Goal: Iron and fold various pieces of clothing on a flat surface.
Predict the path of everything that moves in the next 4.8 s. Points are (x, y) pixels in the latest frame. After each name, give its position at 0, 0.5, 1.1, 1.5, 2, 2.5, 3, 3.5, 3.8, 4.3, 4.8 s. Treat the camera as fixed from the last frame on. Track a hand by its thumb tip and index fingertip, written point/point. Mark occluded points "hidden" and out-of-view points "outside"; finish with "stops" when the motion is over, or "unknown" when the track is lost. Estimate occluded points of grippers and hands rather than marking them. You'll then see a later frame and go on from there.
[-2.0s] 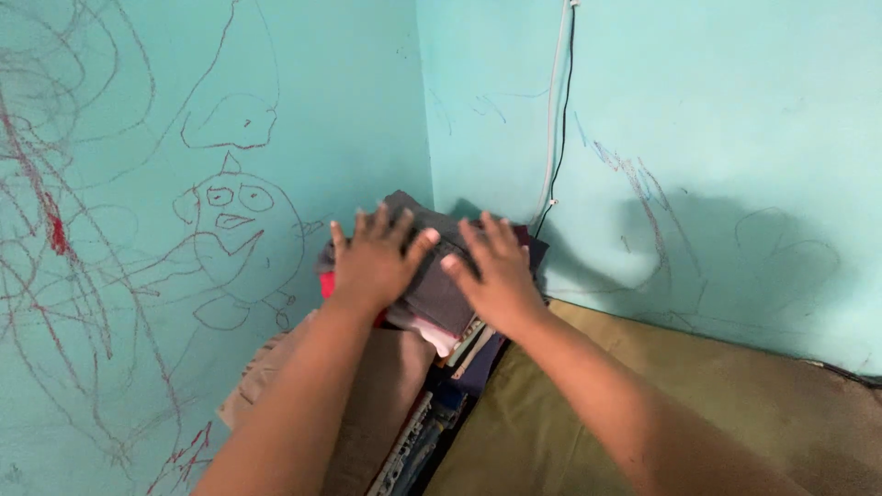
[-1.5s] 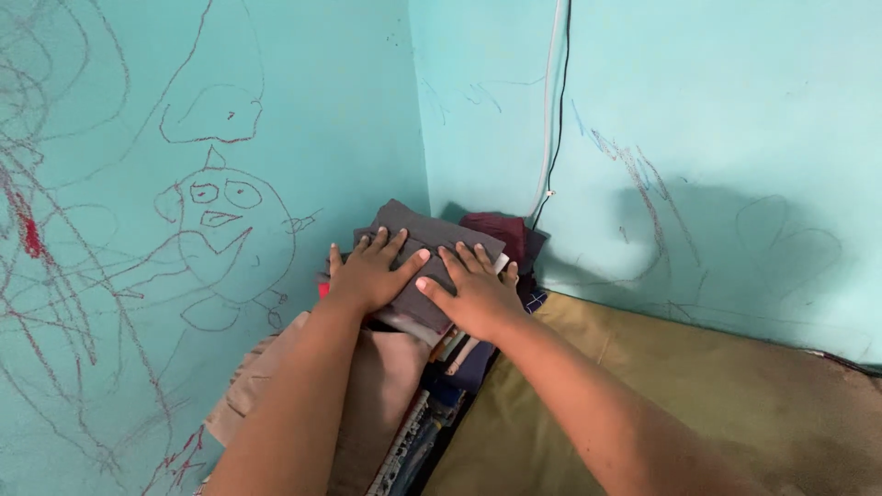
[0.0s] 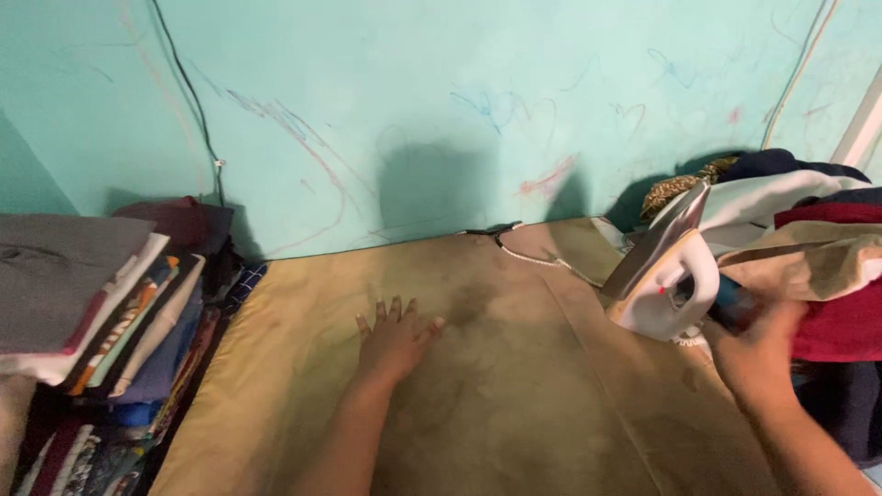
white clothes iron: (664, 273) (613, 231) (644, 256) (644, 256) (644, 256) (644, 256) (635, 258) (604, 300) (539, 393) (497, 380) (504, 353)
small beige and white cloth cap: (806, 262) (806, 262) (806, 262) (800, 266) (620, 324) (501, 332) (483, 363) (478, 362) (460, 367) (442, 381) (454, 370)
left hand: (441, 322)/(411, 297) (448, 334)/(419, 313) (521, 331)/(495, 296) (529, 329)/(502, 300) (538, 336)/(547, 325) (454, 354)/(447, 342) (443, 373)/(442, 348) (437, 369)/(434, 333) (423, 373)/(419, 340) (414, 366)/(407, 335) (416, 368)/(408, 341)
right hand: (710, 316)/(729, 288) (624, 264)/(642, 248) (653, 325)/(657, 306) (864, 267)/(851, 255) (663, 218)/(645, 219) (570, 288)/(561, 284) (640, 257)/(676, 243) (597, 267)/(613, 239) (514, 386)/(520, 356) (473, 340)/(478, 316) (483, 316)/(494, 299)

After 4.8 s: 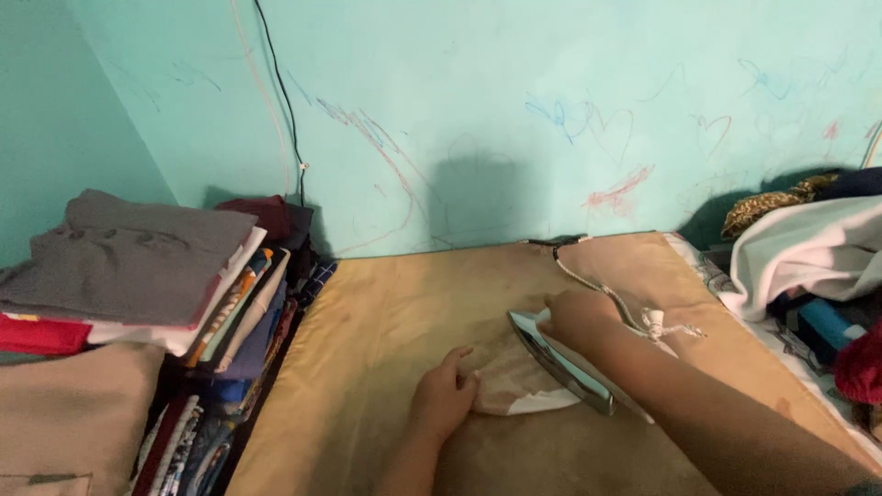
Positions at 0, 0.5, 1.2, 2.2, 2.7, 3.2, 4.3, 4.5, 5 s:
white clothes iron: (572, 364) (646, 373) (710, 360) (612, 394) (546, 369) (547, 367) (624, 344) (653, 322) (714, 325)
small beige and white cloth cap: (515, 378) (529, 367) (525, 320) (522, 373) (497, 389) (501, 389) (576, 383) stops
left hand: (477, 372)/(467, 345) (475, 371)/(465, 348) (455, 348)/(455, 345) (468, 373)/(456, 376) (450, 349)/(440, 367) (466, 364)/(449, 372) (484, 384)/(475, 389) (478, 381)/(467, 381) (499, 349)/(490, 347)
right hand: (544, 325)/(555, 308) (612, 324)/(629, 304) (586, 313)/(584, 290) (600, 385)/(585, 355) (524, 349)/(519, 328) (525, 350)/(526, 329) (587, 307)/(608, 295) (631, 296)/(646, 277) (605, 385)/(613, 379)

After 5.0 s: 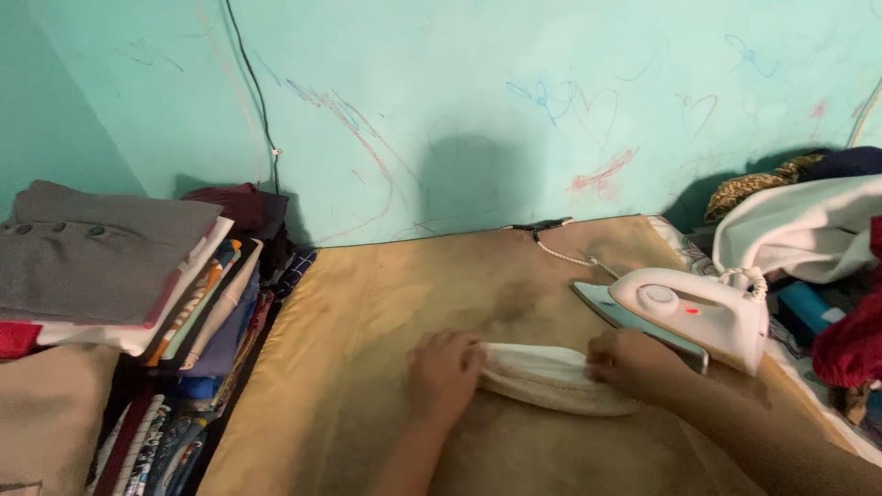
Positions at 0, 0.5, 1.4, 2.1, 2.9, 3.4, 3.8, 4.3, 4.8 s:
small beige and white cloth cap: (551, 378) (565, 351) (565, 385) (457, 352) (257, 201) (234, 186) (252, 190) stops
left hand: (478, 343)/(470, 341) (516, 336)/(513, 344) (529, 364)/(541, 353) (428, 329)/(420, 299) (187, 219)/(133, 196) (208, 228)/(159, 216) (204, 226)/(151, 211) (347, 297)/(334, 256) (346, 284)/(333, 252)
right hand: (587, 378)/(594, 371) (607, 312)/(602, 314) (575, 303)/(564, 286) (490, 319)/(468, 314) (318, 199)/(335, 175) (284, 193)/(297, 164) (401, 187)/(395, 178) (457, 333)/(442, 312) (361, 265)/(383, 228)

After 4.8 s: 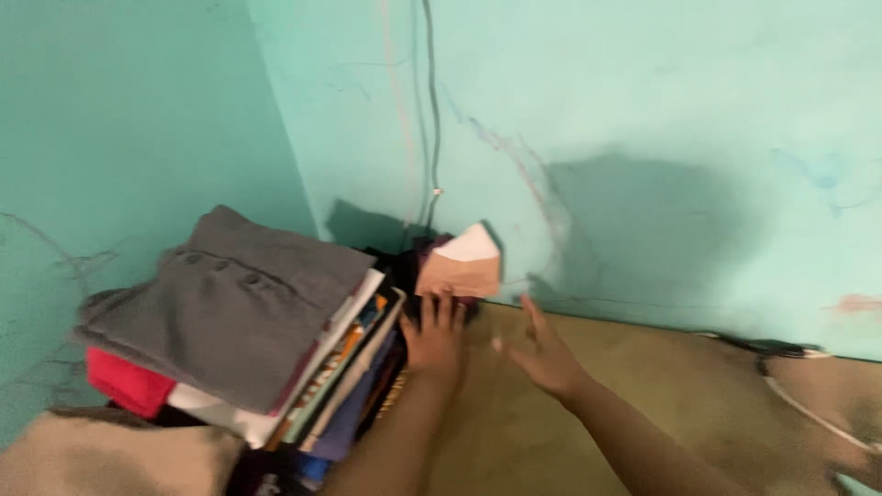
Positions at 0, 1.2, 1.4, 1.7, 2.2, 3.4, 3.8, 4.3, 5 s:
small beige and white cloth cap: (462, 265) (460, 217) (396, 210) (391, 224) (387, 225) (357, 259) stops
bundle of maroon and dark clothes: (425, 262) (430, 220) (385, 190) (366, 217) (352, 222) (382, 280) hidden hidden hidden
left hand: (463, 343)/(457, 303) (345, 235)/(314, 235) (354, 233)/(323, 236) (352, 232)/(323, 239) (353, 237)/(323, 248) (505, 354)/(487, 313) (544, 450)/(515, 401) (558, 482)/(528, 431) (131, 469)/(108, 433)
right hand: (495, 341)/(526, 294) (431, 248)/(468, 223) (411, 250)/(405, 216) (408, 271)/(401, 231) (422, 279)/(401, 249) outside outside outside (542, 421)/(563, 361)

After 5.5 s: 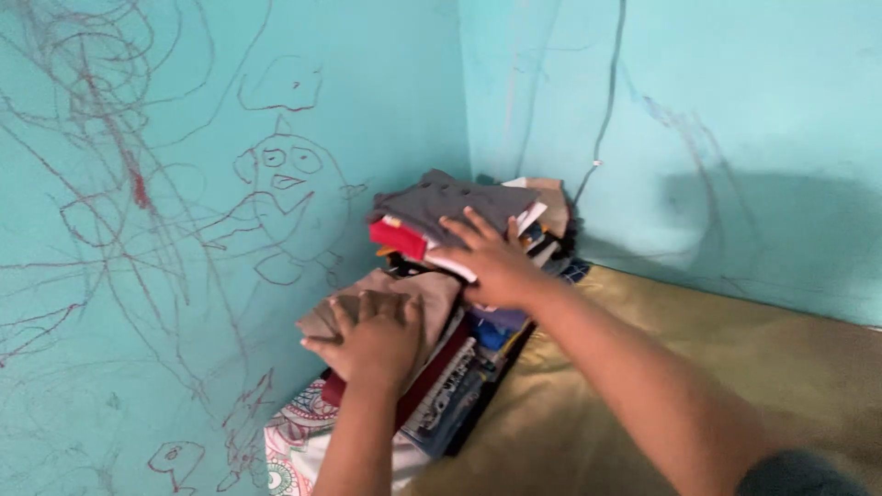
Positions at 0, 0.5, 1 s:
left hand: (414, 304)/(394, 292) (416, 301)/(399, 292) (444, 285)/(394, 258)
right hand: (467, 297)/(430, 253) (462, 283)/(435, 237) (542, 304)/(525, 261)

